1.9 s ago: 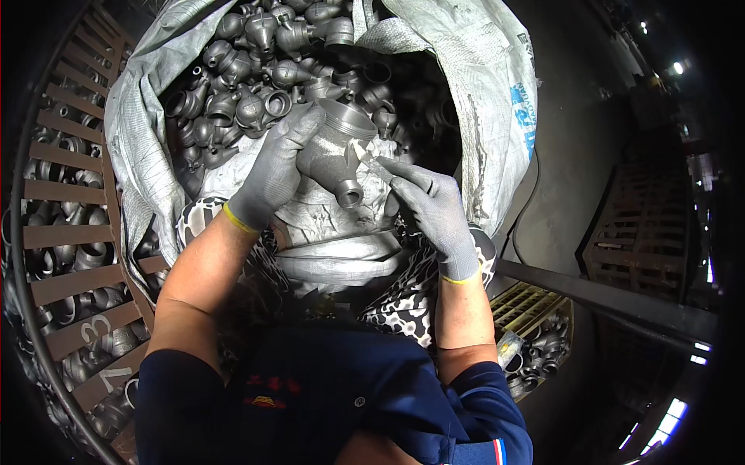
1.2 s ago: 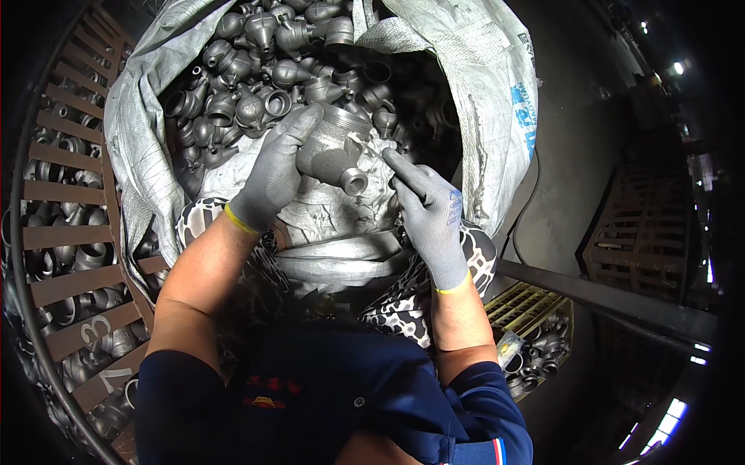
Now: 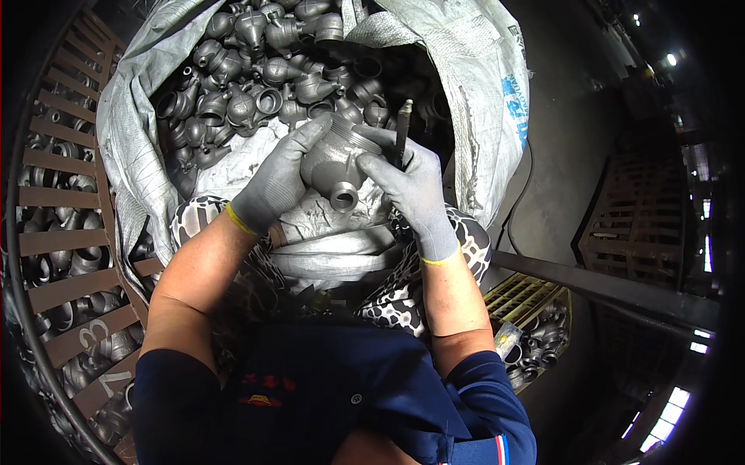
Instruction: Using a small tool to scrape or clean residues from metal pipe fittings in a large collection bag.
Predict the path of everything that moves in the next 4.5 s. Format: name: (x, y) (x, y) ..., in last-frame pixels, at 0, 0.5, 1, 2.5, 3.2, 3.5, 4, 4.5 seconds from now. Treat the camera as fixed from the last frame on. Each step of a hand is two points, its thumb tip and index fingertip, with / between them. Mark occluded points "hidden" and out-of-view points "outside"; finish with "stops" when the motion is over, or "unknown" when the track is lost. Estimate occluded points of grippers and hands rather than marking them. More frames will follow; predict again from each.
gray metal pipe fitting: (336, 162) (346, 167) (341, 163) (358, 152) (342, 124) (333, 112) (334, 110) (340, 111)
thin metal scraper tool: (403, 130) (404, 133) (402, 135) (416, 161) (425, 114) (368, 150) (362, 152) (364, 159)
left hand: (322, 119)/(355, 123) (333, 124)/(361, 131) (326, 120)/(360, 120) (336, 154)/(349, 126) (329, 139)/(350, 113) (322, 134)/(342, 108) (331, 152)/(345, 130) (316, 152)/(335, 128)
right hand: (359, 159)/(358, 131) (364, 161)/(363, 140) (359, 164)/(363, 129) (367, 172)/(377, 127) (418, 149)/(430, 112) (381, 176)/(376, 144) (380, 182)/(366, 148) (382, 171)/(371, 153)

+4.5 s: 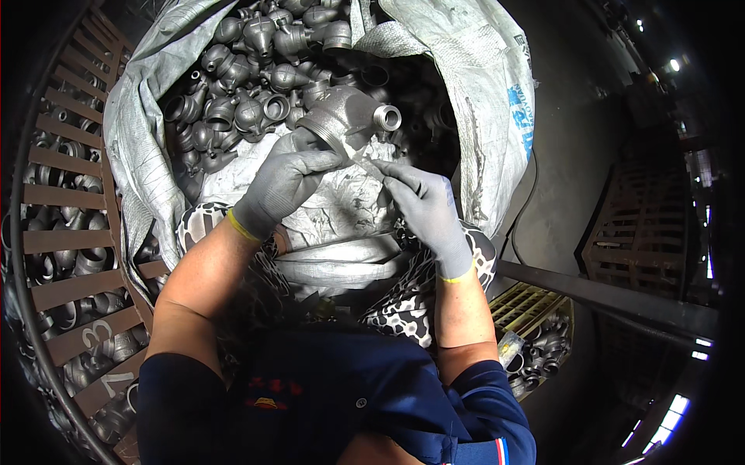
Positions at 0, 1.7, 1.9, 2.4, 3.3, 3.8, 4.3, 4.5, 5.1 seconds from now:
thin metal scraper tool: (371, 170) (371, 161) (369, 162) (371, 173) (372, 155) stops
left hand: (323, 162)/(343, 138) (339, 167)/(359, 151) (334, 168)/(354, 152) (319, 174)/(345, 155) (325, 168)/(350, 149) (334, 167)/(354, 144) (331, 153)/(346, 125) (331, 146)/(345, 120) (336, 164)/(351, 138)

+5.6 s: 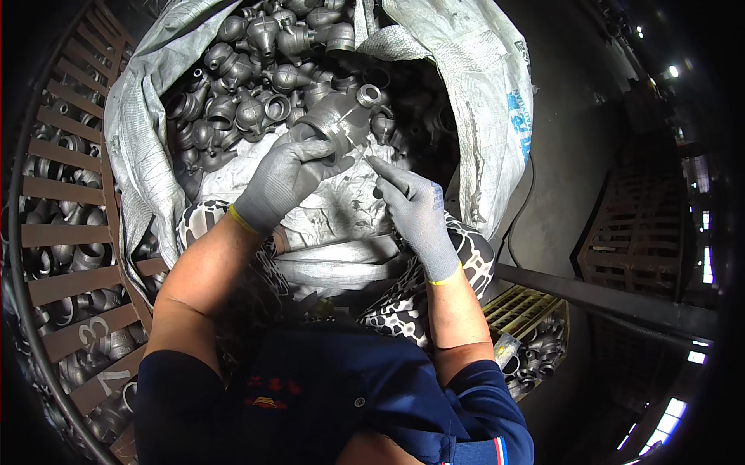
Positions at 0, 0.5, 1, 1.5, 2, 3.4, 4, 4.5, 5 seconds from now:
gray metal pipe fitting: (338, 121) (341, 123) (342, 124) (345, 126) (341, 125) (347, 126) (346, 129) (345, 131) (366, 156)
thin metal scraper tool: (371, 165) (375, 153) (372, 154) (376, 163) (365, 158) (374, 155) (372, 164) (388, 171) (409, 148)
left hand: (331, 145)/(344, 115) (335, 157)/(349, 120) (334, 152)/(347, 120) (336, 155)/(350, 122) (334, 149)/(347, 120) (338, 157)/(350, 123) (339, 159)/(355, 129) (333, 149)/(350, 118) (353, 168)/(364, 146)
right hand: (383, 182)/(374, 158) (388, 178)/(381, 156) (387, 175)/(380, 152) (382, 175)/(375, 162) (381, 185)/(373, 160) (386, 177)/(380, 151) (387, 181)/(378, 155) (386, 180)/(384, 153) (382, 172)/(396, 128)

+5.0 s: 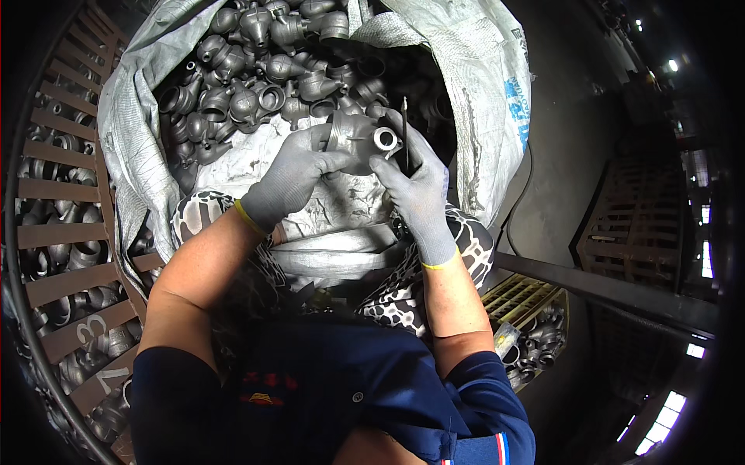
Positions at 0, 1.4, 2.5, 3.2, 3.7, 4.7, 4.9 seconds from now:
gray metal pipe fitting: (361, 143) (394, 162) (376, 160) (381, 133) (363, 137) (352, 142) (347, 153)
thin metal scraper tool: (405, 134) (459, 144) (434, 146) (464, 143) (441, 138) (435, 130) (427, 137)
left hand: (348, 155)/(359, 133) (360, 182)/(393, 148) (361, 164)/(367, 119) (326, 116)/(337, 106) (315, 109)/(323, 97) (319, 125)/(330, 101) (324, 117)/(330, 101)
right hand: (377, 158)/(392, 113) (406, 154)/(419, 133) (385, 159)/(396, 139) (437, 144)/(432, 126) (419, 140)/(403, 141) (426, 133)/(398, 158) (421, 141)/(393, 154)

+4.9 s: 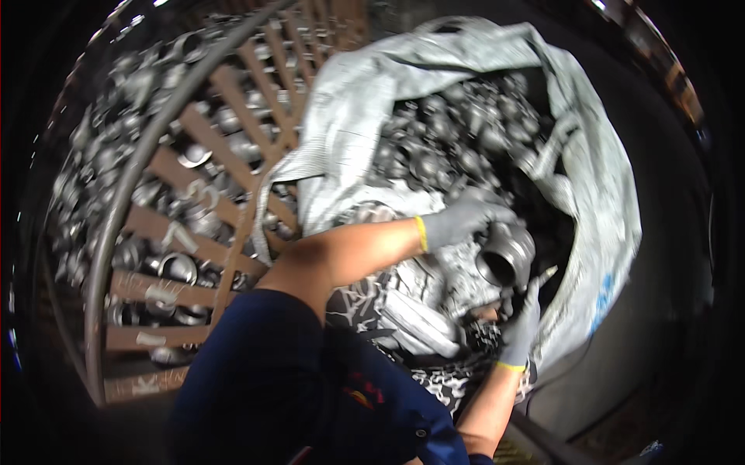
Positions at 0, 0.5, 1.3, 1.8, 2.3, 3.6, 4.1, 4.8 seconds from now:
gray metal pipe fitting: (504, 255) outside hidden hidden hidden hidden hidden hidden
thin metal scraper tool: (544, 278) (516, 259) (509, 268) (511, 274) (498, 262) (547, 273) stops
gray metal pipe fitting: hidden hidden hidden hidden (416, 168) (499, 234) (500, 238) (508, 243)
left hand: (510, 223)/(514, 215) outside (400, 31)/(402, 43) (420, 185)/(420, 187) (410, 178)/(412, 180) (479, 204)/(491, 196) (482, 207)/(489, 203) (497, 206)/(502, 198)
right hand: (540, 278)/(515, 276) (505, 276)/(501, 262) (503, 285)/(508, 264) (504, 283)/(504, 269) (495, 273)/(495, 259) (516, 277)/(521, 264) (518, 281)/(520, 267) (528, 279)/(522, 267)

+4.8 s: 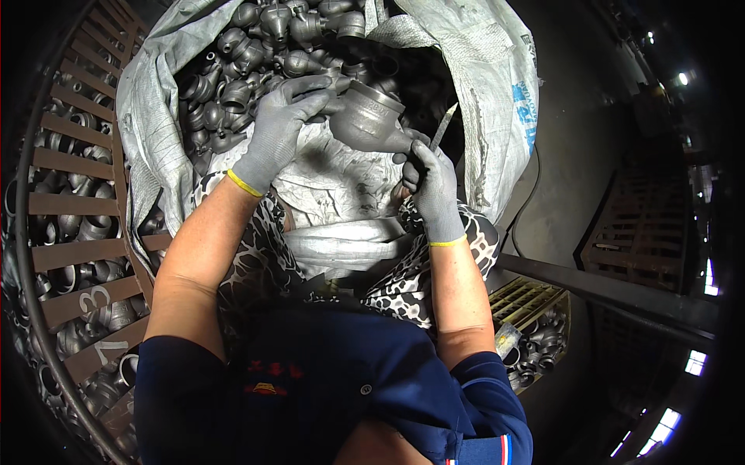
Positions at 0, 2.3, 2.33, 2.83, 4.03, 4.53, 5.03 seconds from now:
thin metal scraper tool: (442, 128) (407, 122) (426, 133) (563, 351) hidden hidden (465, 391)
gray metal pipe fitting: (367, 120) (291, 97) (302, 96) (589, 389) (545, 374) stops
flat metal plate with yellow putty: (506, 339) (506, 339) (506, 339) (506, 339) (506, 339) (506, 339) (496, 365)
left hand: (324, 94)/(329, 81) (267, 105)/(276, 68) (271, 103)/(280, 67) (321, 121)/(343, 78) (435, 148)/(468, 107) (402, 125)/(455, 103) (506, 158)/(552, 168)
right hand: (417, 142)/(404, 132) (383, 149)/(359, 151) (393, 159)/(372, 160) (546, 341)/(535, 338) (525, 358)/(523, 356) (512, 364)/(508, 361) (467, 374)/(462, 375)

